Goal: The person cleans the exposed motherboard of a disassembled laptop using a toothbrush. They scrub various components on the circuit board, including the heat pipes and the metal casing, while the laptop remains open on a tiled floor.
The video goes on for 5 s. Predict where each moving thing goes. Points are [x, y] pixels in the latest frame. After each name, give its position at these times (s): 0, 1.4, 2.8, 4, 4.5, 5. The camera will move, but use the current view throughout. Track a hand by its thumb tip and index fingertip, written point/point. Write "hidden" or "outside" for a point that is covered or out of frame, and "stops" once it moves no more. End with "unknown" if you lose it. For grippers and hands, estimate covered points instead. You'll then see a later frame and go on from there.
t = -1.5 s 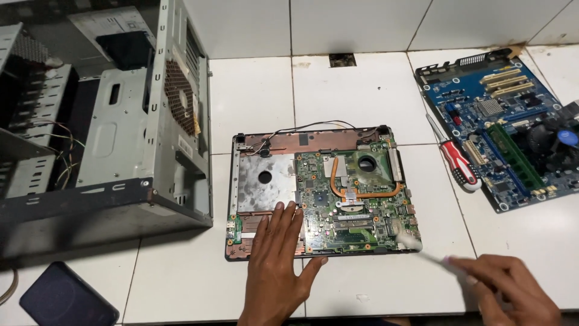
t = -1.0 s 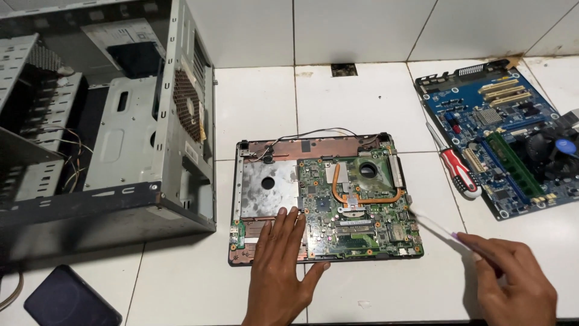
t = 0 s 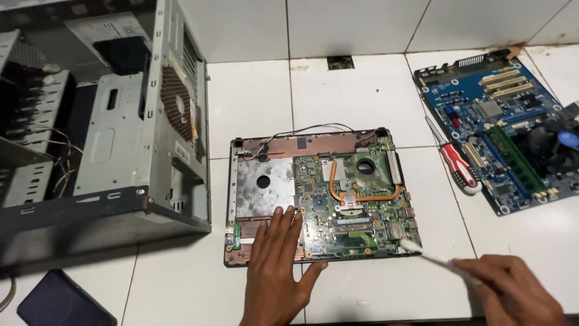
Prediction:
white and purple toothbrush: [440, 263] [390, 254] [420, 213] [435, 212] [418, 220] [418, 201]
right hand: [480, 274]/[455, 262] [399, 289]/[395, 272] [463, 231]/[435, 212] [477, 237]/[456, 208] [451, 249]/[440, 222] [431, 231]/[426, 207]

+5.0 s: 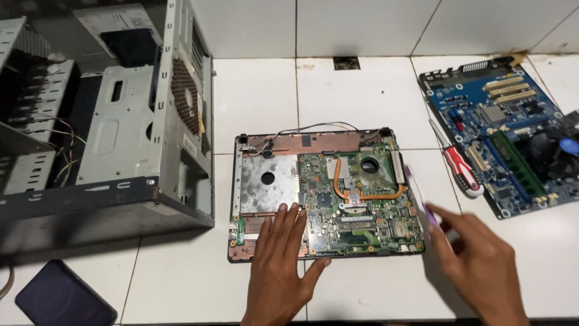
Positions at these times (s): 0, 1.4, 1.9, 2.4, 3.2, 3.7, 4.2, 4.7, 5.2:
white and purple toothbrush: [422, 201] [391, 177] [362, 194] [331, 196] [333, 248] [324, 234] [316, 242] [324, 239] [320, 212]
right hand: [435, 231]/[430, 207] [389, 207]/[388, 187] [372, 219]/[367, 200] [335, 223]/[335, 202] [354, 281]/[339, 264] [340, 274]/[330, 251] [327, 269]/[326, 250] [348, 268]/[332, 247] [339, 239]/[330, 218]

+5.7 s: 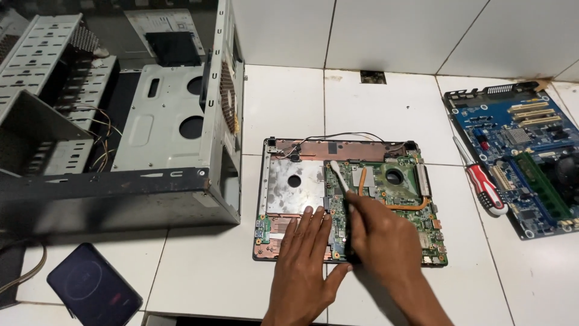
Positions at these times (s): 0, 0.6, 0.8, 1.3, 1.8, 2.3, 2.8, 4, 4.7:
white and purple toothbrush: [345, 186] [361, 208] [371, 214] [368, 244] [372, 252] [346, 254] [344, 261] [367, 248] [367, 273]
right hand: [359, 208]/[353, 194] [370, 245]/[363, 226] [378, 252]/[371, 231] [391, 282]/[369, 262] [382, 296]/[371, 273] [364, 285]/[351, 262] [354, 297]/[351, 271] [375, 286]/[367, 262] [375, 311]/[374, 286]

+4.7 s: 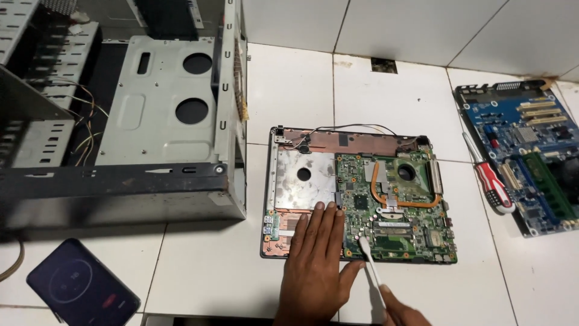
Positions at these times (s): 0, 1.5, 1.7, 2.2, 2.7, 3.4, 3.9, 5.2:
white and purple toothbrush: [374, 270] [414, 254] [426, 256] [438, 218] [458, 236] [456, 247] hidden [480, 226]
right hand: [382, 308]/[380, 282] [428, 296]/[420, 272] [447, 312]/[439, 265] [464, 232]/[449, 219] [476, 246]/[472, 235] [481, 291]/[476, 251] unknown

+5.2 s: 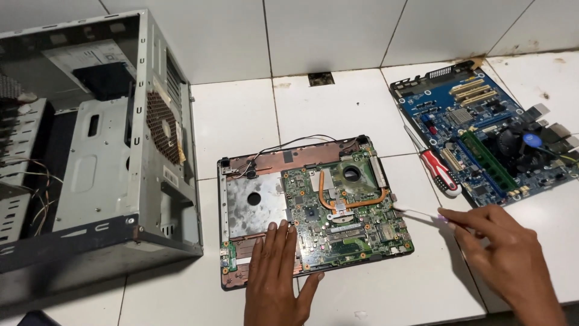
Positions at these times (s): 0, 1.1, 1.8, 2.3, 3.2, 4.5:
white and purple toothbrush: [429, 216] [421, 224] [432, 216] [435, 253] [419, 265] [373, 269]
right hand: [446, 235]/[437, 214] [432, 228]/[437, 226] [448, 222]/[450, 218] [461, 265]/[457, 257] [440, 271]/[436, 263] [387, 274]/[387, 268]

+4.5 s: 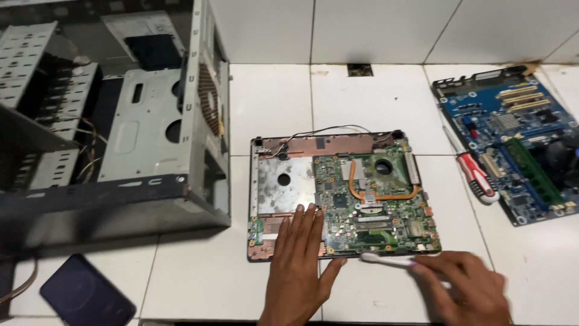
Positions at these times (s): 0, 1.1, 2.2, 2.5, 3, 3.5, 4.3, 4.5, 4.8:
white and purple toothbrush: [399, 262] [312, 267] [250, 251] [251, 249] [252, 240] [256, 240] [258, 249] [261, 240] [258, 238]
left hand: [345, 257]/[322, 212] [265, 268]/[247, 223] [248, 263]/[240, 227] [249, 261]/[241, 226] stops
right hand: [414, 268]/[414, 262] [335, 285]/[326, 266] [255, 289]/[250, 264] [247, 282]/[253, 254] [254, 285]/[253, 252] [252, 282]/[259, 249] [257, 282]/[262, 252] [253, 281]/[261, 251] [259, 277]/[260, 245]

